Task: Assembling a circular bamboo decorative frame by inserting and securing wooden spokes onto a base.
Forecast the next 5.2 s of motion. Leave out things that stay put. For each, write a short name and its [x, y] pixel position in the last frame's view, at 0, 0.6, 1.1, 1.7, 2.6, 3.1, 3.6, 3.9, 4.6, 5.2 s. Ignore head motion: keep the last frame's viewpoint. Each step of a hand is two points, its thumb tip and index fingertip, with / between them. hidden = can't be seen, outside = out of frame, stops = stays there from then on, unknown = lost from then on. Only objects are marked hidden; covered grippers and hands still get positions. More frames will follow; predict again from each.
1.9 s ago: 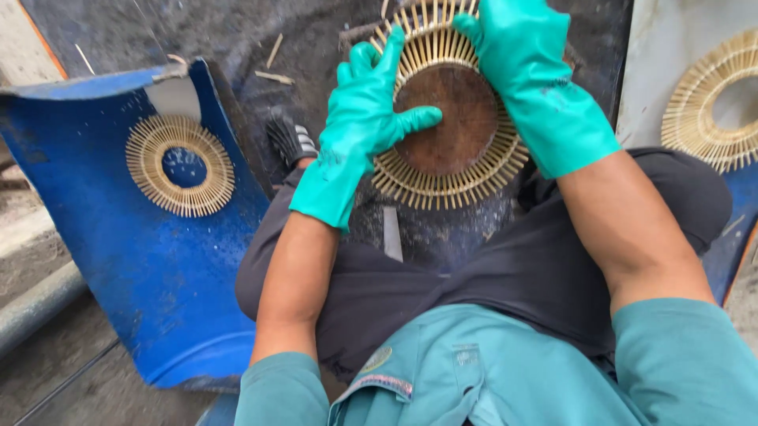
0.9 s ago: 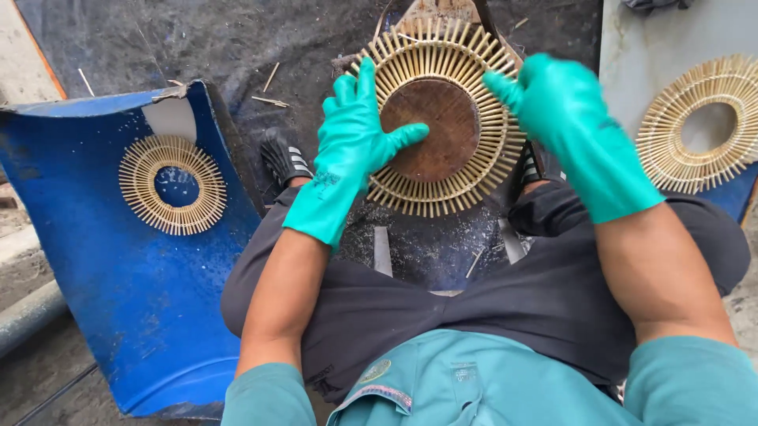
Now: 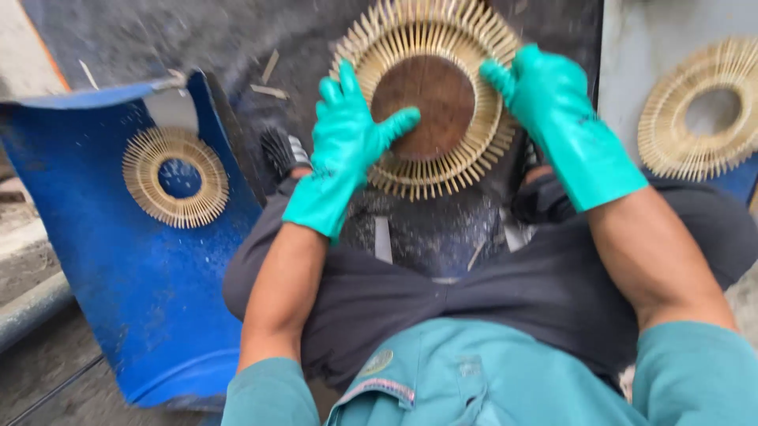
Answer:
large bamboo spoked frame with hanging loop: [424, 97] [408, 102] [395, 143] [395, 143] [401, 92] [405, 94] [405, 95] [403, 94] [403, 94] [409, 92]
round brown wooden disc: [423, 108] [406, 104] [398, 137] [398, 137] [398, 92] [403, 91] stops
long dark metal file: hidden [510, 118] [510, 118] [499, 124] [565, 61] [546, 65] [559, 76] [581, 96] [573, 142] [503, 239]
flat notched bamboo stick: hidden [533, 94] [514, 114] [488, 141] [547, 102] [536, 96] [536, 88] [542, 119] [551, 95] [473, 223]
left hand: [417, 109]/[332, 46] [382, 131]/[315, 83] [344, 102]/[298, 59] [450, 89]/[448, 92] [421, 134]/[401, 52] [426, 133]/[403, 51] [431, 129]/[398, 48] [430, 119]/[388, 46] [436, 112]/[385, 39] [439, 110]/[387, 39]
right hand: [488, 60]/[524, 62] [534, 41]/[551, 57] [537, 92]/[581, 60] [492, 151]/[485, 153] [541, 96]/[551, 95] [526, 92]/[540, 90] [532, 80]/[545, 78] [549, 116]/[557, 120] [573, 107]/[553, 110] [495, 212]/[476, 197]

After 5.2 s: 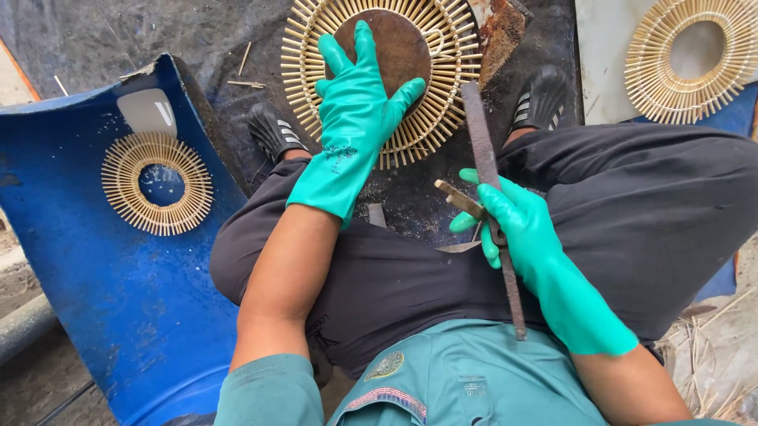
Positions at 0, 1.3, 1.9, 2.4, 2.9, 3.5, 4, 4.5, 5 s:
large bamboo spoked frame with hanging loop: [381, 69] [386, 68] [379, 65] [378, 59] [380, 66] [392, 60] [400, 67] stops
round brown wooden disc: [378, 64] [383, 61] [375, 58] [375, 52] [375, 61] [388, 58] [397, 61] stops
long dark metal file: [495, 211] [540, 54] [484, 215] [490, 200] [488, 201] [567, 52] [576, 42] [554, 37] [567, 35]
flat notched bamboo stick: [467, 204] [524, 55] [452, 228] [464, 197] [460, 203] [546, 51] [557, 38] [545, 48] [558, 41]
left hand: [418, 89]/[356, 21] [413, 114]/[382, 27] [415, 94]/[360, 17] [413, 100]/[368, 20] [404, 111]/[380, 22] [414, 112]/[376, 33] [407, 124]/[395, 38] [416, 119]/[387, 30] [407, 127]/[399, 37]
right hand: [486, 186]/[466, 175] [506, 53]/[532, 43] [463, 197]/[454, 170] [481, 173]/[475, 147] [476, 174]/[469, 151] [537, 53]/[561, 40] [541, 46]/[559, 38] [533, 56]/[545, 37] [538, 49]/[554, 35]

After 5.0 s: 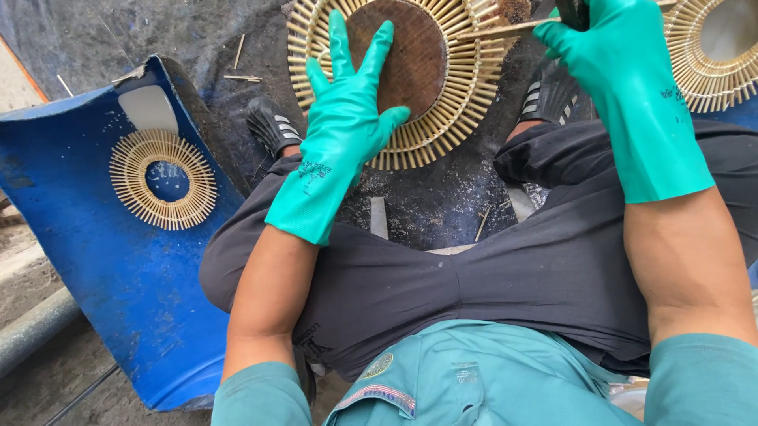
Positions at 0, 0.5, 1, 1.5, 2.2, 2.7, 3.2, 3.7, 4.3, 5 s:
large bamboo spoked frame with hanging loop: [394, 62] [389, 58] [389, 66] [390, 68] [388, 70] [387, 74] [390, 73] [383, 72] [393, 72] [394, 79]
round brown wooden disc: [390, 56] [384, 52] [387, 62] [388, 65] [385, 64] [383, 69] [388, 69] [379, 69] [389, 70] [391, 77]
long dark metal file: [573, 14] [624, 101] [584, 184] [592, 191] [598, 196] [609, 39] [559, 35] [659, 78] [613, 105] [586, 169]
flat notched bamboo stick: [563, 21] [551, 92] [467, 164] [475, 168] [483, 163] [579, 57] [540, 55] [546, 70] [513, 106] [474, 161]
left hand: [403, 120]/[389, 27] [410, 102]/[387, 17] [409, 110]/[397, 25] [404, 114]/[398, 31] [400, 122]/[401, 57] [405, 120]/[390, 47] [398, 127]/[396, 51] [392, 126]/[391, 48] [394, 120]/[385, 50] [389, 107]/[362, 43]
right hand: [541, 32]/[559, 15] [606, 67]/[607, 59] [475, 144]/[471, 141] [482, 147]/[477, 149] [488, 153]/[486, 149] [561, 45]/[578, 45] [515, 49]/[540, 50] [536, 47]/[543, 53] [540, 86]/[536, 75] [481, 139]/[478, 133]

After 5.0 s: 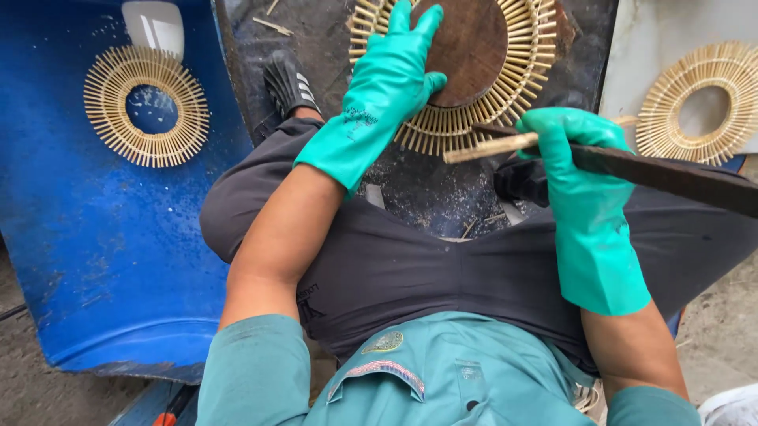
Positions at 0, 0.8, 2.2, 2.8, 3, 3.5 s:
round brown wooden disc: [450, 49] [451, 43] [450, 75] [453, 69] [449, 70] [452, 58]
long dark metal file: [634, 168] [657, 39] [536, 130] stops
flat notched bamboo stick: [535, 138] [634, 47] [556, 101] [556, 101] [556, 101] hidden
left hand: [436, 79]/[435, 4] [439, 92]/[444, 6] [443, 86]/outside [447, 90]/outside [449, 83]/outside [454, 68]/outside
right hand: [545, 120]/[539, 116] [609, 37]/[617, 47] outside/[532, 14] outside [516, 30]/[553, 41] [511, 85]/[552, 95]

